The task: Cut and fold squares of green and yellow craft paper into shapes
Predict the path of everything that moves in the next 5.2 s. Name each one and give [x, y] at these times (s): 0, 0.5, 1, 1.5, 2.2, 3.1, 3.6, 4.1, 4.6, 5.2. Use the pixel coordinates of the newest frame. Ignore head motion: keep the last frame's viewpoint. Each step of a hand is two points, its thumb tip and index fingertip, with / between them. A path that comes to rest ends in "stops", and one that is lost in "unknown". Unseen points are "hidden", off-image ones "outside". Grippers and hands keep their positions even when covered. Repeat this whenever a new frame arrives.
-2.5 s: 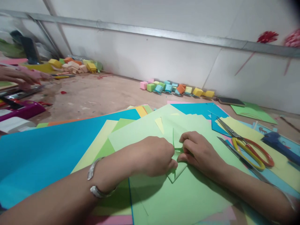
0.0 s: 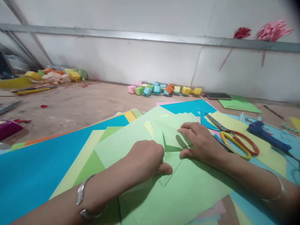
light green folded paper square: [169, 154] [169, 155] [168, 154] [168, 154] [167, 152] [162, 155] [165, 155] [165, 155] [166, 150] [164, 148]
left hand: [171, 167]/[152, 170] [170, 167]/[152, 170] [169, 166]/[152, 170] [164, 169]/[153, 171] [158, 170]/[180, 164] [157, 202]/[159, 206] [159, 161]/[156, 156] [153, 150]/[156, 155] [158, 180]/[157, 163] [149, 166]/[159, 156]
right hand: [177, 156]/[178, 132] [184, 151]/[182, 147] [186, 150]/[186, 152] [186, 151]/[186, 153] [184, 152]/[185, 153] [183, 151]/[185, 152] [182, 155]/[172, 150] [184, 166]/[170, 157] [180, 161]/[179, 165] [181, 155]/[176, 157]

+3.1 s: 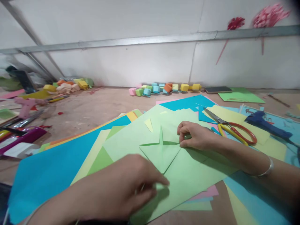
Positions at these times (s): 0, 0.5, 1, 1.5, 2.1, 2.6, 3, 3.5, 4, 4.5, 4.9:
light green folded paper square: [161, 148] [164, 147] [163, 148] [164, 143] [162, 141] [160, 150] [161, 151] stops
left hand: [154, 183]/[156, 188] [158, 153]/[155, 149] [153, 144]/[155, 148] [158, 170]/[156, 155] [149, 157]/[157, 148] [151, 159]/[152, 168] [149, 157]/[149, 166] [149, 155]/[148, 163] [150, 155]/[149, 159] [152, 157]/[151, 136] [145, 160]/[149, 158]
right hand: [181, 144]/[182, 144] [178, 147]/[169, 143] [181, 156]/[168, 149] [176, 152]/[177, 156] [176, 146]/[173, 149] [170, 152]/[172, 160] [169, 149]/[175, 156] [168, 147]/[175, 153] [169, 146]/[176, 151] [168, 146]/[165, 129] [169, 141]/[169, 145]

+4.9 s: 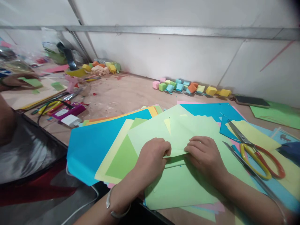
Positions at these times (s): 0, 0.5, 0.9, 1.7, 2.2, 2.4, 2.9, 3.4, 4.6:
light green folded paper square: [177, 156] [177, 159] [177, 157] [176, 105] [185, 117] [189, 120] [198, 125] [198, 122] [191, 120]
left hand: [161, 157]/[165, 158] [163, 164]/[164, 170] [164, 164]/[166, 165] [189, 108]/[186, 103] [186, 129]/[190, 123] [187, 133]/[191, 126] [201, 127]/[196, 136] [199, 124]/[194, 132] [189, 116]/[188, 119]
right hand: [187, 149]/[186, 152] [193, 163]/[184, 156] [192, 159]/[185, 156] [184, 125]/[182, 127] [202, 115]/[192, 108] [200, 116]/[197, 120] [209, 118]/[208, 126] [207, 116]/[211, 125] [193, 121]/[196, 123]

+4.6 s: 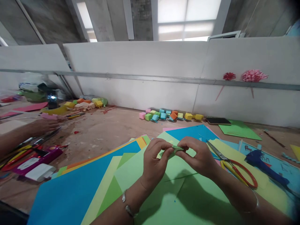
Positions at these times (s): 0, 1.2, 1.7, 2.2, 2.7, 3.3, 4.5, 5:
light green folded paper square: [174, 150] [174, 153] [175, 160] [179, 168] [178, 157] [169, 150] [170, 141] [172, 146]
left hand: [172, 147]/[173, 150] [171, 147]/[173, 149] [173, 147]/[174, 150] [175, 147]/[172, 150] [170, 147]/[169, 143] [165, 144]/[166, 143] [166, 141]/[165, 141] [169, 150]/[171, 149]
right hand: [176, 151]/[179, 152] [179, 149]/[178, 152] [179, 144]/[179, 148] [174, 149]/[183, 158] [171, 150]/[179, 158] [175, 147]/[175, 147] [183, 140]/[182, 138] [182, 141]/[182, 143]

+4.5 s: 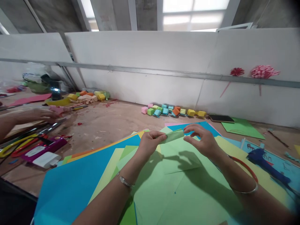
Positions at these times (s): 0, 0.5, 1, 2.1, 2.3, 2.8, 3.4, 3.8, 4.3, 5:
light green folded paper square: [172, 136] [174, 140] [175, 141] [175, 137] [175, 139] [175, 141] [176, 151] stops
left hand: [168, 135]/[167, 135] [171, 144]/[172, 143] [173, 145]/[169, 151] [167, 137]/[170, 137] [172, 141]/[173, 141] [172, 140]/[174, 140] [168, 151]/[171, 150] [168, 152]/[171, 155] [167, 156]/[171, 155] [167, 158]/[170, 154]
right hand: [185, 135]/[185, 133] [184, 136]/[185, 138] [182, 138]/[184, 140] [182, 136]/[182, 137] [182, 137]/[183, 141] [181, 135]/[183, 127] [182, 145]/[181, 148] [184, 148]/[183, 150] [184, 147]/[181, 150] [197, 162]/[195, 165]

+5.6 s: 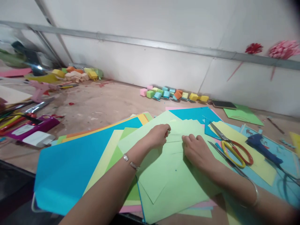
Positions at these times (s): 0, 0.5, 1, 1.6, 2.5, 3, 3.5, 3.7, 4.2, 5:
light green folded paper square: [176, 137] [177, 137] [178, 134] [174, 131] [188, 131] [185, 128] [185, 129] [186, 132] [184, 138] [188, 137]
left hand: [162, 139]/[170, 134] [162, 139]/[171, 130] [167, 135]/[172, 130] [181, 120]/[182, 121] [193, 132]/[189, 146] [189, 127]/[187, 143] [189, 127]/[188, 144] [192, 134]/[188, 147] [191, 128]/[192, 147] [197, 137]/[193, 150]
right hand: [189, 144]/[186, 147] [190, 140]/[187, 143] [185, 135]/[181, 133] [177, 143]/[176, 136] [193, 130]/[189, 125] [191, 134]/[185, 128] [191, 132]/[185, 130] [192, 131]/[188, 132] [194, 134]/[186, 132] [190, 135]/[197, 138]

